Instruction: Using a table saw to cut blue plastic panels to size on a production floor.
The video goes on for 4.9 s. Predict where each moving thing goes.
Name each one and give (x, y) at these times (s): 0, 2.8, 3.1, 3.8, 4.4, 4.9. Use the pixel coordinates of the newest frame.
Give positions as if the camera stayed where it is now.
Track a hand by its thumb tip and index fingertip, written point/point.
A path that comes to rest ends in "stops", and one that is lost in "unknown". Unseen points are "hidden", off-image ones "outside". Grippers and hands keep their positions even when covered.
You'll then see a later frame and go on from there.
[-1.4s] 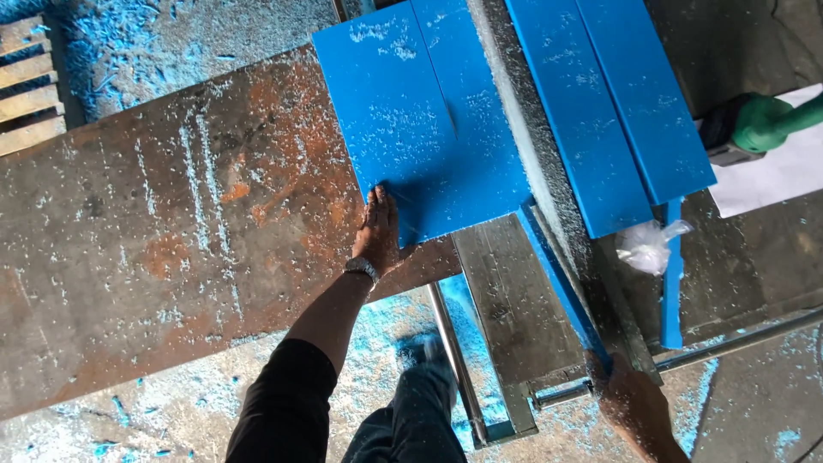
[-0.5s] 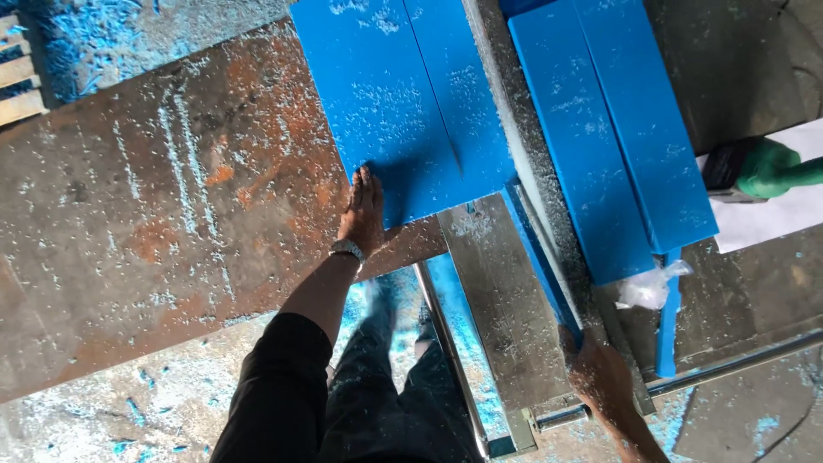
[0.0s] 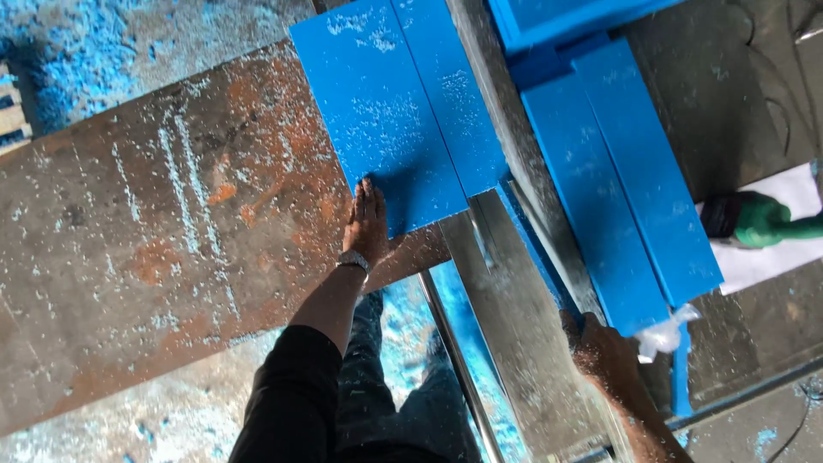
blue plastic push stick: (538, 253) (303, 155) (303, 155) (303, 155) (303, 155) (367, 300)
blue plastic panel: (379, 116) hidden hidden (297, 141) (306, 187) (354, 272)
blue plastic strip: (453, 87) outside outside outside outside hidden
right hand: (567, 321)/(584, 333) outside outside (323, 174)/(353, 153) (327, 254)/(356, 218) (409, 367)/(418, 348)

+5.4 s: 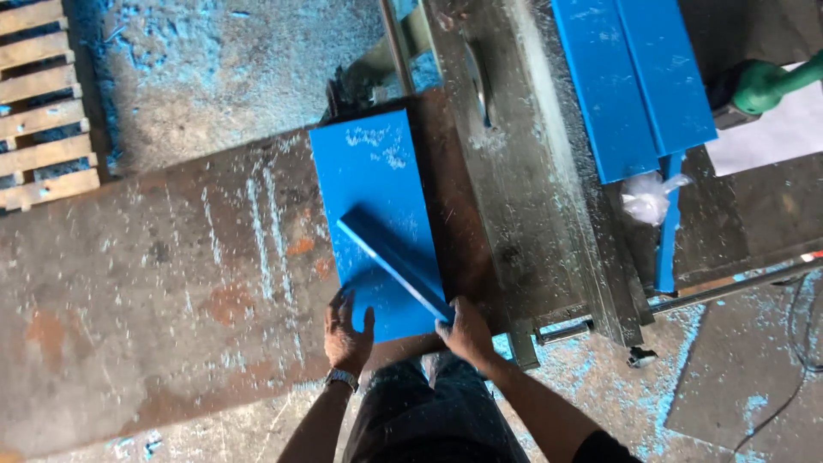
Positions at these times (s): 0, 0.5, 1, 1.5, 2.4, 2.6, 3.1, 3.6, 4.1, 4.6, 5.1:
blue plastic push stick: (395, 270) (412, 330) (408, 339) (410, 324) (504, 335) (508, 325) (510, 316) (513, 307) (597, 375) (616, 400) (608, 389)
blue plastic panel: (378, 226) (396, 292) (391, 297) (402, 292) (495, 268) (502, 261) (518, 252) (521, 245) (510, 206) (501, 216) (498, 215)
left hand: (374, 306)/(354, 287) (402, 330)/(356, 302) (405, 342)/(358, 311) (387, 302)/(361, 290) (474, 315)/(464, 299) (481, 304)/(464, 290) (491, 290)/(475, 280) (499, 284)/(492, 280) (516, 329)/(488, 278) (494, 329)/(481, 279) (487, 319)/(481, 278)
right hand: (438, 322)/(452, 304) (516, 192)/(537, 162) (585, 363)/(590, 350) (446, 379)/(469, 341) (545, 380)/(563, 359) (550, 373)/(567, 354) (545, 370)/(561, 356) (547, 365)/(563, 350) (623, 453)/(628, 454) outside outside

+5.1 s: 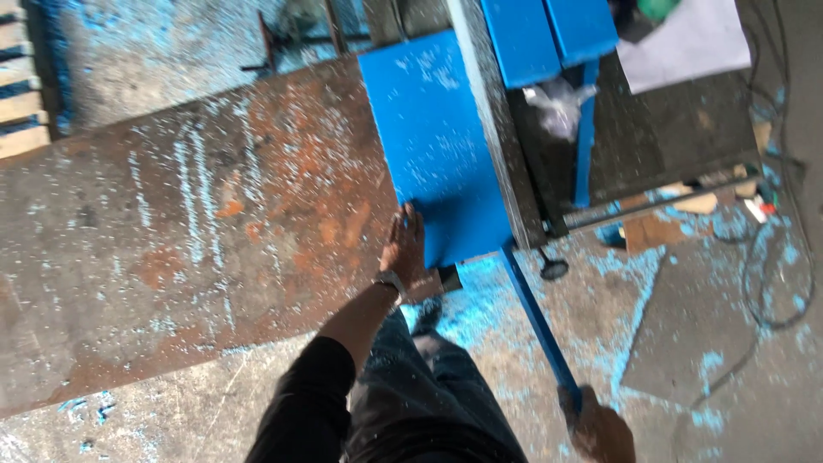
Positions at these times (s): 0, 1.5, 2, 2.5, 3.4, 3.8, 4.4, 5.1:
blue plastic push stick: (540, 322) (540, 327) (539, 323) (537, 310) (533, 285) (532, 267) (516, 229) (489, 175)
blue plastic panel: (436, 152) (442, 154) (442, 150) (439, 137) (433, 110) (425, 84) (405, 41) outside
left hand: (429, 259)/(418, 214) (429, 263)/(421, 214) (425, 247)/(422, 210) (428, 245)/(416, 198) (424, 222)/(410, 170) (408, 192)/(400, 141) (402, 156)/(382, 95) (388, 128)/(370, 62)
right hand: (563, 400)/(579, 409) (559, 395)/(577, 386) (557, 390)/(574, 390) (558, 379)/(575, 389) (557, 355)/(570, 368) (554, 330)/(565, 338) (538, 297)/(546, 287) (506, 234)/(523, 250)

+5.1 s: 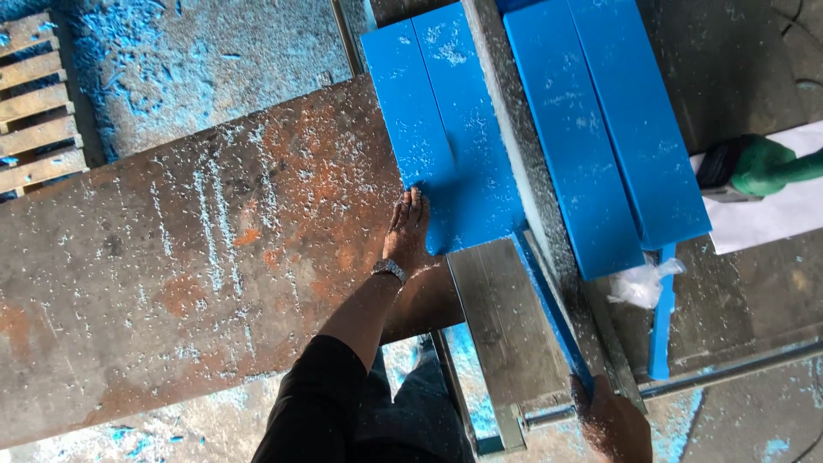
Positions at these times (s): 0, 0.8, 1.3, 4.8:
blue plastic push stick: (553, 309) (530, 244) (506, 173) (266, 136)
blue plastic panel: (444, 129) (398, 81) (365, 28) (292, 110)
blue plastic strip: hidden (441, 62) (418, 1) outside
left hand: (442, 252)/(424, 197) (422, 201)/(399, 141) (394, 152)/(369, 88) (317, 183)/(261, 159)
right hand: (578, 385)/(596, 400) (552, 313)/(570, 325) (525, 236)/(546, 254) (293, 137)/(305, 122)

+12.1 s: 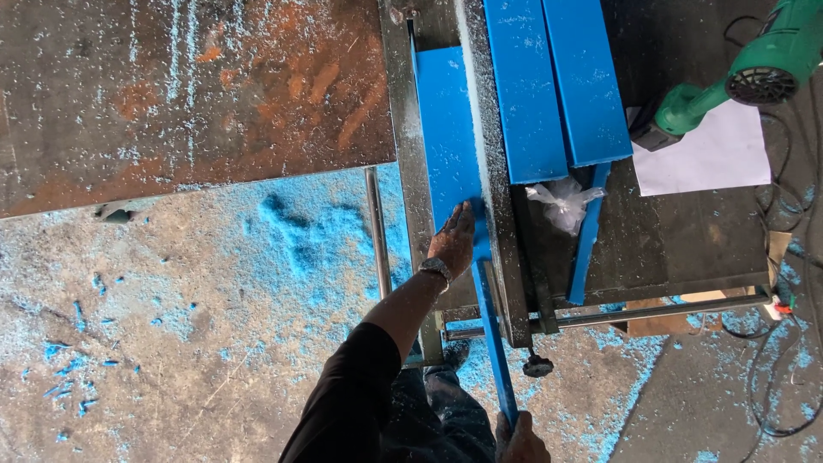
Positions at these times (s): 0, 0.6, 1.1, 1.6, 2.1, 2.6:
blue plastic push stick: (495, 341) (494, 301) (481, 259) (477, 241) (469, 203) (468, 178)
blue plastic panel: (451, 154) (454, 123) (436, 85) (438, 76) (425, 35) (425, 5)
left hand: (464, 236)/(469, 209) (390, 333)/(383, 314) (339, 399)/(333, 403) (332, 376)/(329, 379) (302, 338)/(299, 344) unknown
right hand: (500, 417)/(513, 427) (499, 373)/(511, 383) (485, 327)/(499, 331) (479, 307)/(493, 314) (474, 265)/(490, 271) (476, 249)/(485, 252)

